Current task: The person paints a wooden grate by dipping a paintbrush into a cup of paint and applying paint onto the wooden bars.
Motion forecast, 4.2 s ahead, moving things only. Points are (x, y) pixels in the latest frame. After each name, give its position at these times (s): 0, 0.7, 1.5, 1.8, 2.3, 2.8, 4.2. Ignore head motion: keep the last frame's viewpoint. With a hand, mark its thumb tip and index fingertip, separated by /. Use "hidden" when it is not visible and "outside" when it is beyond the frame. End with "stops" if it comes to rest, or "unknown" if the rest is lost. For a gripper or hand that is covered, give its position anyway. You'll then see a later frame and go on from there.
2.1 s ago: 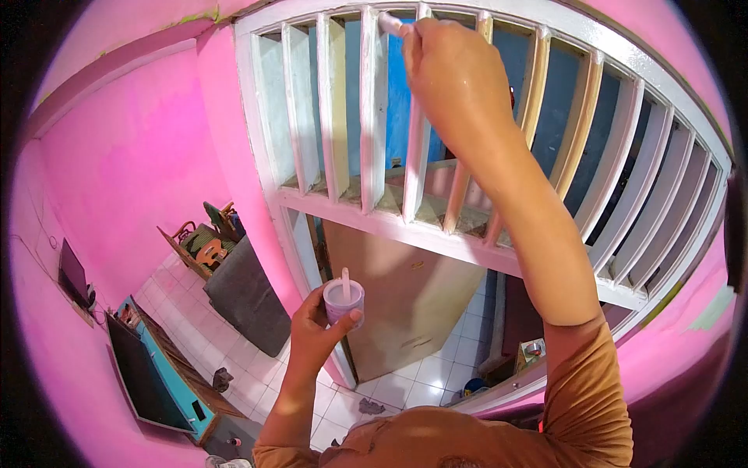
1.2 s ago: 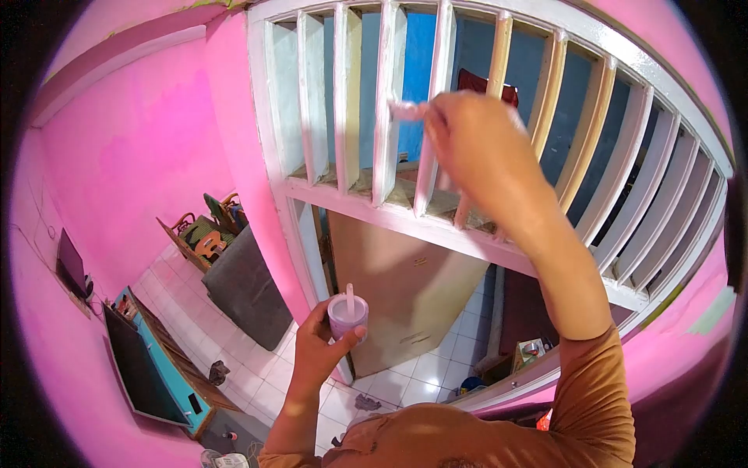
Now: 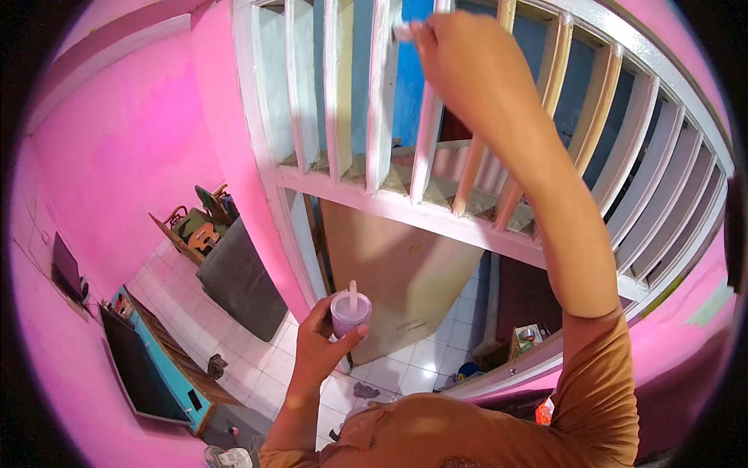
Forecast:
paint-covered paintbrush: (411, 32) (411, 133) (411, 162) (409, 256) (389, 301) (387, 299) (383, 167)
small lilac paint cup with stirring stick: (350, 316) (351, 319) (356, 320) (359, 319) (362, 321) (358, 321) (332, 220)
right hand: (429, 44)/(437, 52) (416, 139)/(432, 155) (430, 171)/(433, 166) (441, 259)/(429, 247) (420, 296)/(401, 290) (415, 294)/(397, 289) (405, 168)/(402, 166)

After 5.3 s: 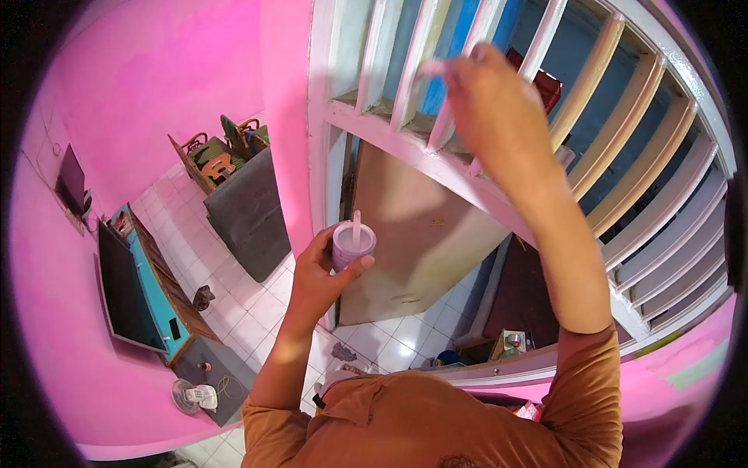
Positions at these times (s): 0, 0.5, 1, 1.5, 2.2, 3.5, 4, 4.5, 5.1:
paint-covered paintbrush: (445, 68) (459, 30) (468, 17) outside outside (461, 2) (446, 50) (435, 85) (426, 111)
small lilac paint cup with stirring stick: (353, 247) (353, 260) (360, 264) (358, 269) (356, 273) (352, 273) (357, 276) (358, 280) (359, 282)
left hand: (369, 260)/(350, 227) (370, 275)/(350, 241) (377, 280)/(356, 244) (373, 283)/(354, 247) (372, 288)/(354, 252) (369, 291)/(353, 253) (372, 293)/(355, 257) (373, 298)/(356, 260) (375, 300)/(357, 261)
right hand: (461, 87)/(453, 78) (477, 54)/(465, 43) (486, 40)/(479, 29) (504, 1)/outside outside (472, 4)/outside (472, 76)/(461, 60) (455, 107)/(448, 96) (437, 128)/(436, 119)

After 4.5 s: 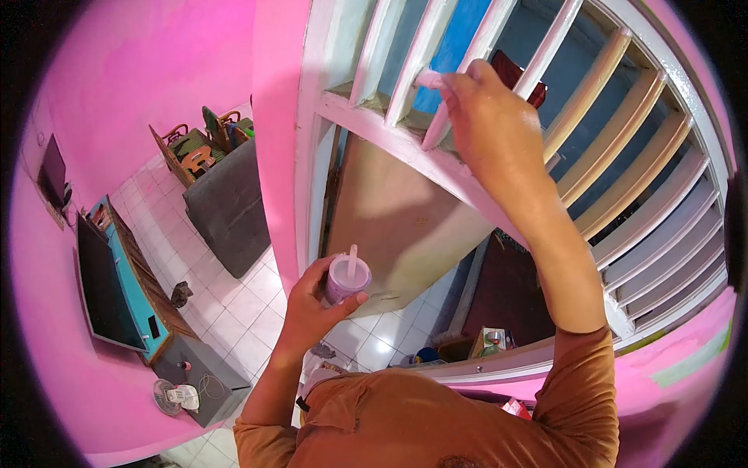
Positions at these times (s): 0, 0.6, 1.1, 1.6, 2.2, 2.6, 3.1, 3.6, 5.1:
paint-covered paintbrush: (441, 81) (429, 107) (436, 99) (428, 103) (460, 39) outside (497, 147) (423, 266) (437, 228)
small lilac paint cup with stirring stick: (348, 280) (349, 282) (348, 285) (344, 283) (346, 278) (349, 279) (354, 274) (369, 281) (371, 228)
left hand: (365, 299)/(346, 258) (366, 300)/(347, 259) (366, 304)/(347, 263) (362, 301)/(344, 264) (363, 297)/(345, 258) (366, 299)/(348, 259) (368, 295)/(350, 255) (383, 307)/(366, 259) (391, 250)/(368, 204)
right hand: (460, 104)/(453, 93) (440, 124)/(439, 115) (453, 101)/(453, 91) (451, 123)/(445, 116) (474, 65)/(469, 56) (501, 9)/(505, 13) (536, 169)/(529, 145) (453, 276)/(439, 261) (469, 235)/(458, 226)

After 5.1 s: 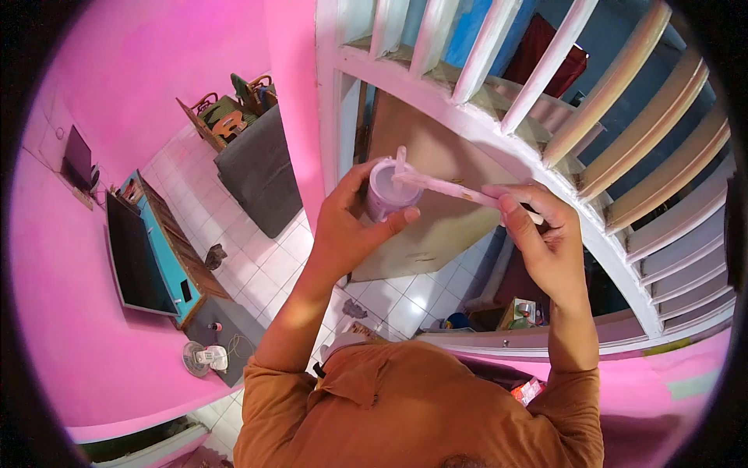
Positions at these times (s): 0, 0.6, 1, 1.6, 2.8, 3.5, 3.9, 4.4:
paint-covered paintbrush: (465, 193) (497, 122) (505, 69) (476, 22) (449, 64) (472, 23) (472, 19) outside
small lilac paint cup with stirring stick: (393, 190) (412, 113) (402, 108) (361, 168) (359, 213) (366, 216) stops
left hand: (414, 215)/(390, 163) (437, 131)/(411, 92) (433, 118)/(403, 86) (381, 182)/(356, 147) (379, 229)/(356, 190) (386, 234)/(362, 193) stops
right hand: (502, 203)/(490, 192) (532, 142)/(526, 128) (533, 84)/(525, 75) (493, 44)/(494, 34) (458, 77)/(466, 68) (496, 41)/(489, 35) (486, 23)/(484, 20) (508, 2)/outside

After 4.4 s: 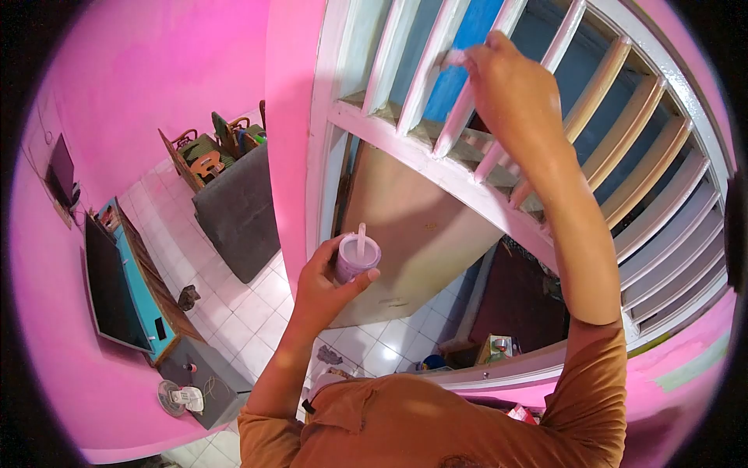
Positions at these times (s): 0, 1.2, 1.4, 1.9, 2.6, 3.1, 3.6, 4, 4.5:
paint-covered paintbrush: (465, 57) (508, 11) (490, 55) (496, 131) (494, 298) (527, 154) outside outside outside
small lilac paint cup with stirring stick: (356, 259) (361, 261) (360, 263) (362, 272) (422, 307) (408, 310) (353, 312) (355, 311) (365, 311)
left hand: (375, 273)/(353, 237) (377, 279)/(357, 242) (378, 280)/(357, 244) (377, 287)/(358, 250) (432, 324)/(421, 288) (420, 328)/(405, 291) (371, 327)/(350, 293) (373, 325)/(353, 290) (383, 329)/(362, 294)
right hand: (484, 70)/(482, 63) (519, 36)/(515, 28) (503, 61)/(504, 52) (521, 165)/(522, 141) (504, 322)/(507, 309) (534, 204)/(540, 170) (490, 21)/(508, 15) (476, 34)/(489, 23) (483, 26)/(495, 19)

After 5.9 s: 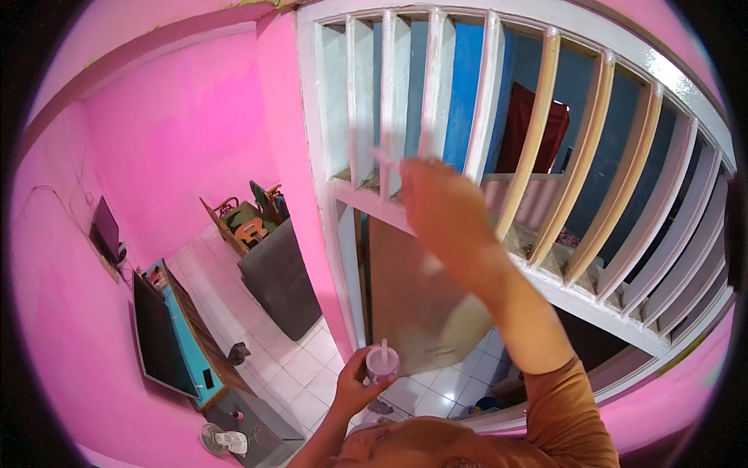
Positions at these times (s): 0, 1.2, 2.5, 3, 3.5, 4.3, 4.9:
paint-covered paintbrush: (395, 164) (347, 70) (372, 189) (480, 336) (532, 366) (540, 368) (546, 359)
small lilac paint cup with stirring stick: (381, 364) (373, 363) (373, 356) (414, 359) (458, 360) (497, 367) (503, 362)
left hand: (395, 379)/(379, 348) (386, 379)/(368, 348) (386, 373)/(371, 341) (422, 376)/(415, 346) (461, 378)/(459, 344) (498, 385)/(504, 351) (503, 382)/(509, 346)
right hand: (407, 182)/(409, 171) (367, 86)/(365, 78) (401, 220)/(388, 195) (492, 358)/(493, 342) (542, 384)/(548, 378) (551, 372)/(554, 362) (562, 360)/(565, 353)

